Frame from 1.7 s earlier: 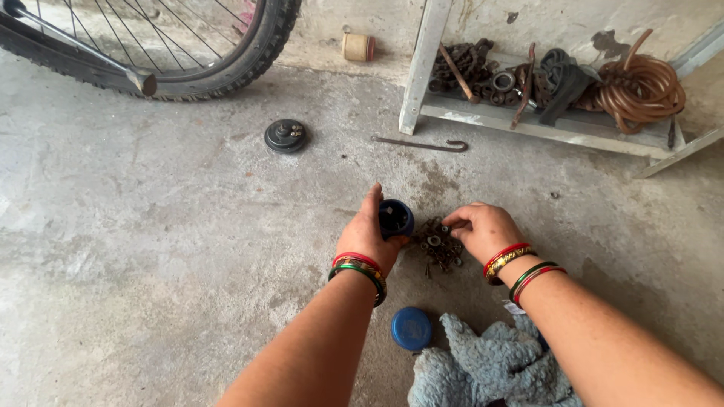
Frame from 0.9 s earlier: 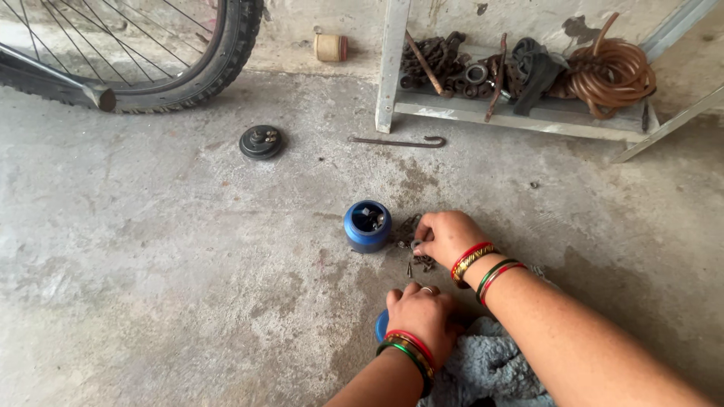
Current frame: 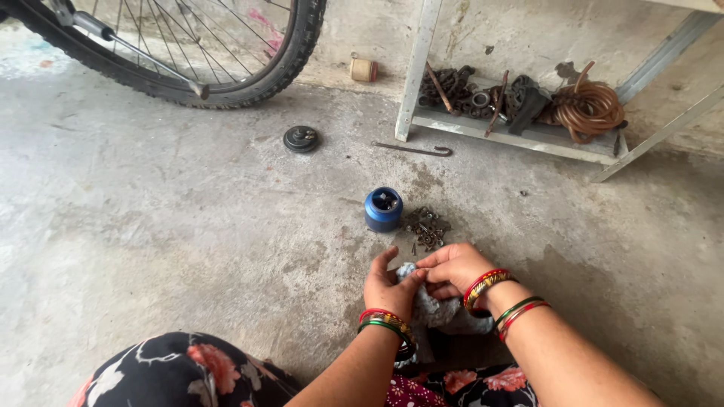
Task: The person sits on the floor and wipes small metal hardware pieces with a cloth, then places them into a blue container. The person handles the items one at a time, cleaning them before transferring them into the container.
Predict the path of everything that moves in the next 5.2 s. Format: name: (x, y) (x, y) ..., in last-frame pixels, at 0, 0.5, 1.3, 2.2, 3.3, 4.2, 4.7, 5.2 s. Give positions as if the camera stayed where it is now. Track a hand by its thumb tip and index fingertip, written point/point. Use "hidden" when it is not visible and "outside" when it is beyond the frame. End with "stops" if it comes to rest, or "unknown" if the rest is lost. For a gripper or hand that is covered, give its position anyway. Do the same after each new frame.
light blue-grey cloth: (436, 311) (424, 320) (438, 325) (467, 330) (314, 253) (309, 263) (311, 257) (317, 235)
small metal fastener: (416, 268) (407, 270) (376, 205) hidden hidden hidden hidden hidden
small metal fastener: hidden hidden hidden hidden (418, 218) (379, 242) (370, 237) hidden
left hand: (421, 271)/(398, 249) (402, 272)/(391, 264) (440, 310)/(407, 286) (472, 335)/(468, 318) (307, 188)/(314, 199) (364, 240)/(355, 224) (357, 241)/(351, 228) (356, 213)/(351, 192)
right hand: (425, 273)/(417, 267) (411, 274)/(409, 272) (383, 206)/(379, 203) (434, 227)/(429, 221) (423, 225)/(419, 216) (375, 251)/(373, 248) (375, 240)/(371, 239) (380, 200)/(373, 197)

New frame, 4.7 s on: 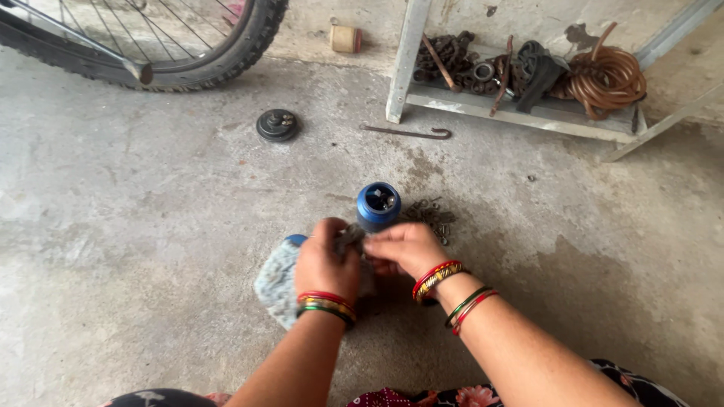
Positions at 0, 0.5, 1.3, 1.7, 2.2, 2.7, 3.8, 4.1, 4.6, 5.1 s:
light blue-grey cloth: (294, 278) (294, 257) (267, 260) (264, 265) (256, 263) (271, 268) (284, 267) (283, 268) (273, 264) (312, 271)
small metal bolt: hidden hidden hidden hidden (418, 215) (374, 247) (380, 247) (381, 247) (377, 222) (373, 194)
left hand: (350, 247)/(342, 232) (347, 216)/(339, 190) (312, 227)/(310, 207) (338, 251)/(327, 224) (313, 246)/(317, 220) (338, 256)/(341, 241) (361, 264)/(356, 243) (357, 267)/(356, 245) (338, 258)/(335, 237) (328, 261)/(321, 242)
right hand: (371, 243)/(366, 241) (373, 195)/(365, 191) (388, 184)/(385, 181) (419, 248)/(424, 230) (425, 222)/(419, 214) (369, 252)/(375, 239) (377, 250)/(382, 239) (377, 253)/(386, 240) (385, 230)/(395, 222) (380, 193)/(382, 186)

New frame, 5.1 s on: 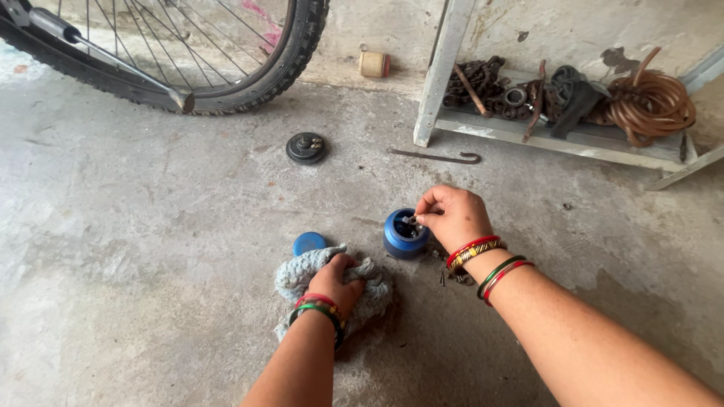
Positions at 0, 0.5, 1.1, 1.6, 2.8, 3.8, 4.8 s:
light blue-grey cloth: (345, 292) (342, 288) (342, 284) (344, 287) (353, 311) (362, 296) (361, 297)
small metal bolt: hidden hidden hidden (455, 239) hidden (417, 213) hidden
left hand: (361, 283)/(355, 263) (358, 279)/(353, 261) (358, 277)/(352, 260) (359, 278)/(354, 260) (431, 305)/(429, 273) (374, 287)/(368, 268) (362, 283)/(354, 265)
right hand: (418, 218)/(421, 211) (470, 236)/(465, 223) (472, 235)/(459, 228) (461, 242)/(460, 231) (435, 283)/(423, 270) (424, 215)/(420, 205) (488, 240)/(480, 232)

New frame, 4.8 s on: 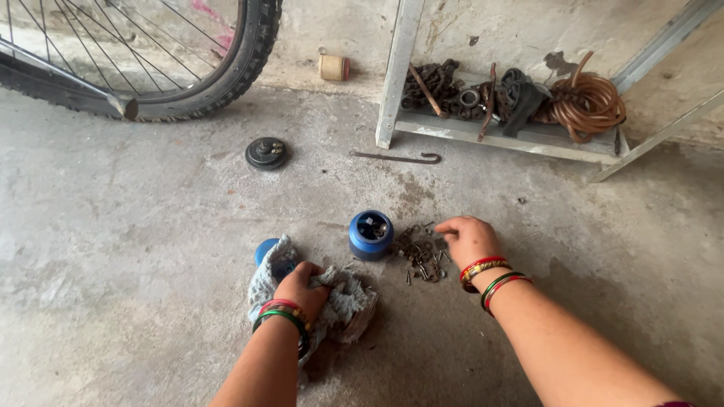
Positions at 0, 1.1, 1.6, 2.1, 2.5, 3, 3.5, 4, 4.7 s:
small metal fastener: hidden (414, 215) (378, 222) hidden hidden hidden hidden hidden hidden
right hand: (448, 237)/(440, 230) (419, 219)/(414, 212) (387, 218)/(378, 210) (429, 254)/(423, 247) (403, 255)/(404, 244) (430, 240)/(431, 248) (417, 264)/(410, 256) (425, 260)/(426, 256) (431, 259)/(431, 256)

